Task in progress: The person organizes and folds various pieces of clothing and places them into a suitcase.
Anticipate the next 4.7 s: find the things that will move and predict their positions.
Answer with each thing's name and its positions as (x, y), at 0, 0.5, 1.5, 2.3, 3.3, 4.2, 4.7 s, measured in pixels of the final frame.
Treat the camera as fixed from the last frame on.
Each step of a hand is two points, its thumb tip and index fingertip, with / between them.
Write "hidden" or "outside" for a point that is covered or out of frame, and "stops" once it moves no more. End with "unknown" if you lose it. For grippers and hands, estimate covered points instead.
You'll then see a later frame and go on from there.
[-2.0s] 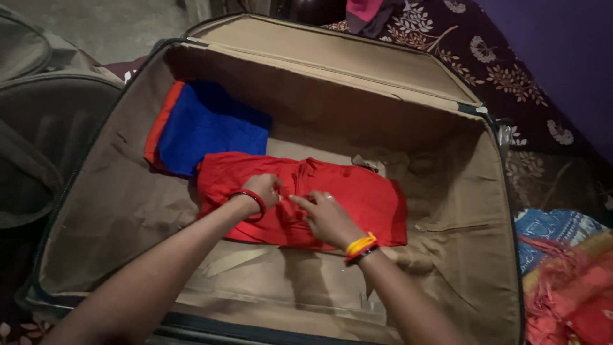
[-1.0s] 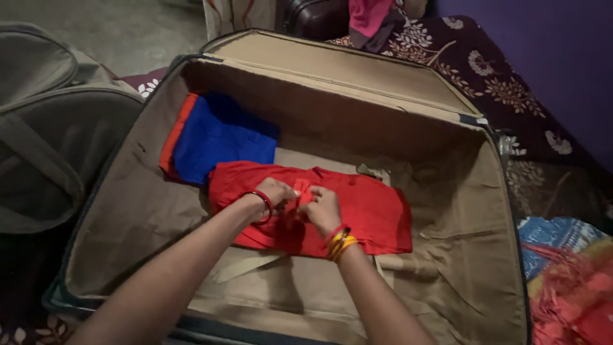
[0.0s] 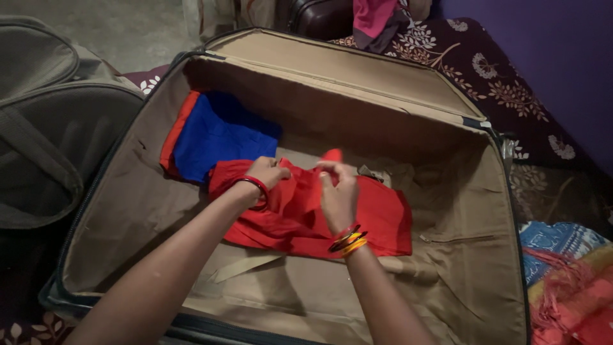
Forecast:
red blouse: (310, 211) (311, 211) (311, 210) (306, 205) (326, 208) (345, 210) (347, 210)
left hand: (289, 173)/(285, 175) (287, 177)/(284, 172) (300, 175)/(289, 176) (242, 197)/(234, 188) (247, 194)/(240, 183) (265, 197)/(253, 174) (277, 199)/(269, 195)
right hand: (324, 174)/(320, 165) (288, 194)/(301, 158) (310, 183)/(306, 184) (288, 227)/(298, 214) (435, 212)/(426, 199) (441, 224)/(429, 209) (426, 222)/(420, 217)

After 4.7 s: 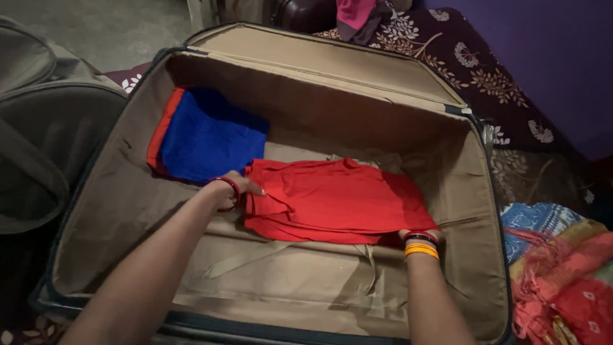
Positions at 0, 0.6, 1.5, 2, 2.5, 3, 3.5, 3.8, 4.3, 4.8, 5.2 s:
red blouse: (334, 200) (328, 204) (327, 204) (328, 205) (320, 204) (298, 204) (297, 201) (296, 201) (310, 201) (307, 204) (303, 206)
left hand: (262, 192)/(255, 188) (248, 196)/(241, 194) (246, 198)/(239, 188) (279, 188)/(269, 180) (297, 200)/(285, 192) (340, 188)/(343, 188) (339, 197)/(331, 187) (342, 219)/(334, 194) (361, 192)/(344, 185) (322, 179)/(326, 188) (324, 194)/(315, 201)
right hand: (411, 209)/(406, 204) (404, 212)/(401, 207) (415, 207)/(423, 210) (403, 218)/(417, 215) (382, 203)/(393, 186) (340, 212)/(346, 189) (359, 207)/(361, 200) (354, 213)/(374, 190) (360, 200)/(370, 191) (328, 217)/(325, 190) (339, 215)/(336, 189)

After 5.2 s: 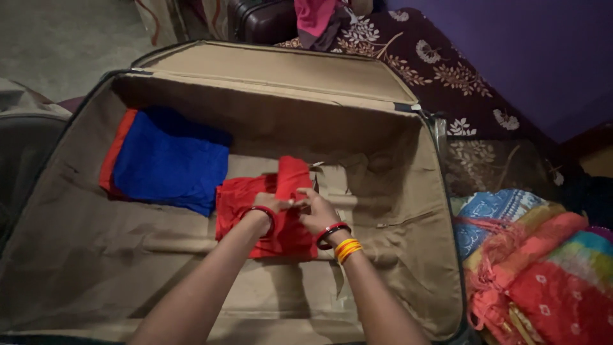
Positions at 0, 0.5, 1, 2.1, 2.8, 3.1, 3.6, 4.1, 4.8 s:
red blouse: (269, 209) (265, 211) (257, 213) (268, 209) (340, 168) (324, 173) (337, 175) (329, 182) (335, 203)
left hand: (291, 196)/(284, 203) (254, 204)/(248, 205) (238, 201)/(227, 194) (254, 192)/(248, 193) (384, 247)/(395, 220) (387, 236)/(376, 178) (389, 255)/(391, 196) (301, 161)/(284, 143) (316, 201)/(311, 143)
right hand: (303, 215)/(299, 189) (306, 221)/(297, 202) (297, 238)/(280, 215) (294, 219)/(296, 216) (387, 175)/(345, 170) (386, 182)/(356, 155) (392, 183)/(372, 161) (378, 167)/(336, 152) (364, 189)/(371, 164)

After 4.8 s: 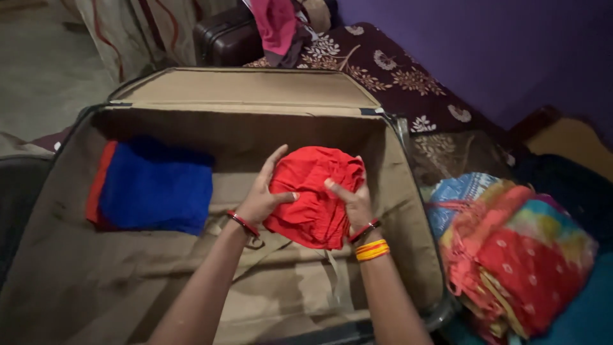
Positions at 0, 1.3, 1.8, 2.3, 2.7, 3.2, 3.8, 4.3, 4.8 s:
red blouse: (314, 196) outside (591, 274) (591, 272) (569, 268) (563, 267) (545, 259) (545, 256) (566, 263)
left hand: (297, 197)/(285, 147) (565, 277)/(595, 233) (536, 245)/(553, 227) (539, 242)/(543, 224) (563, 289)/(568, 254) (563, 293)/(560, 254) (540, 288)/(566, 246) (546, 288)/(565, 252) (538, 281)/(551, 259)
right hand: (337, 180)/(341, 159) (580, 296)/outside (567, 270)/outside (566, 262)/outside (576, 270)/outside (567, 277)/(583, 266) (561, 264)/(566, 256) (562, 265)/(566, 254) (571, 279)/(570, 250)

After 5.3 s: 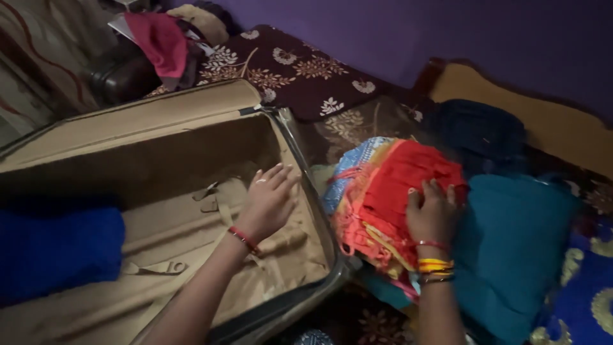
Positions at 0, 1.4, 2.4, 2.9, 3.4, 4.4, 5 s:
red blouse: (412, 190) (425, 179) stops
blue blouse: (53, 251) (53, 251) (92, 226) (103, 226) (159, 197) (227, 226) (214, 223)
left hand: (296, 201)/(298, 178) (121, 239)/(124, 211) (53, 245)/(26, 228) (71, 224)/(71, 221) (146, 208)/(136, 200) (171, 256)/(167, 231) (177, 252)/(172, 218)
right hand: (412, 191)/(423, 180) (192, 207)/(197, 186) (135, 238)/(137, 224) (135, 236)/(126, 206) (147, 213)/(127, 178) (236, 211)/(248, 181) (235, 206)/(223, 183)

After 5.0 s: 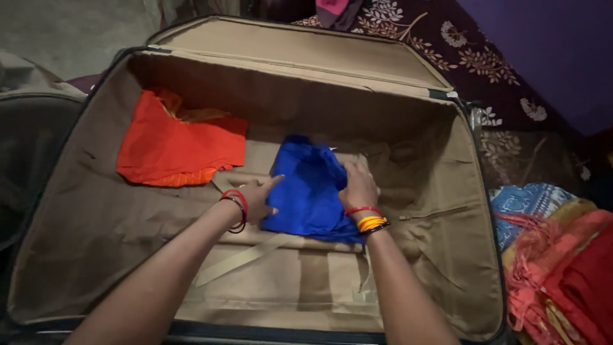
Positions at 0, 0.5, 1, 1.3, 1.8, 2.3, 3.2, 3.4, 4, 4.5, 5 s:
blue blouse: (308, 192) (312, 201) (312, 202) (312, 202) (316, 200) (301, 200) (298, 200) (297, 200) (296, 202) stops
left hand: (275, 213)/(280, 173) (275, 215)/(267, 209) (281, 216)/(276, 201) (281, 216)/(276, 201) (293, 174)/(286, 181) (262, 176)/(256, 153) (221, 177)/(215, 174) (215, 179)/(204, 168) (244, 199)/(246, 183) (211, 180)/(210, 169) (235, 154)/(220, 182)
right hand: (347, 191)/(345, 161) (353, 186)/(363, 161) (339, 202)/(356, 192) (341, 204)/(358, 191) (276, 202)/(281, 173) (350, 198)/(375, 181) (366, 203)/(395, 185) (369, 206)/(402, 190) (362, 200)/(381, 183) (362, 201)/(381, 196) (251, 198)/(254, 176)

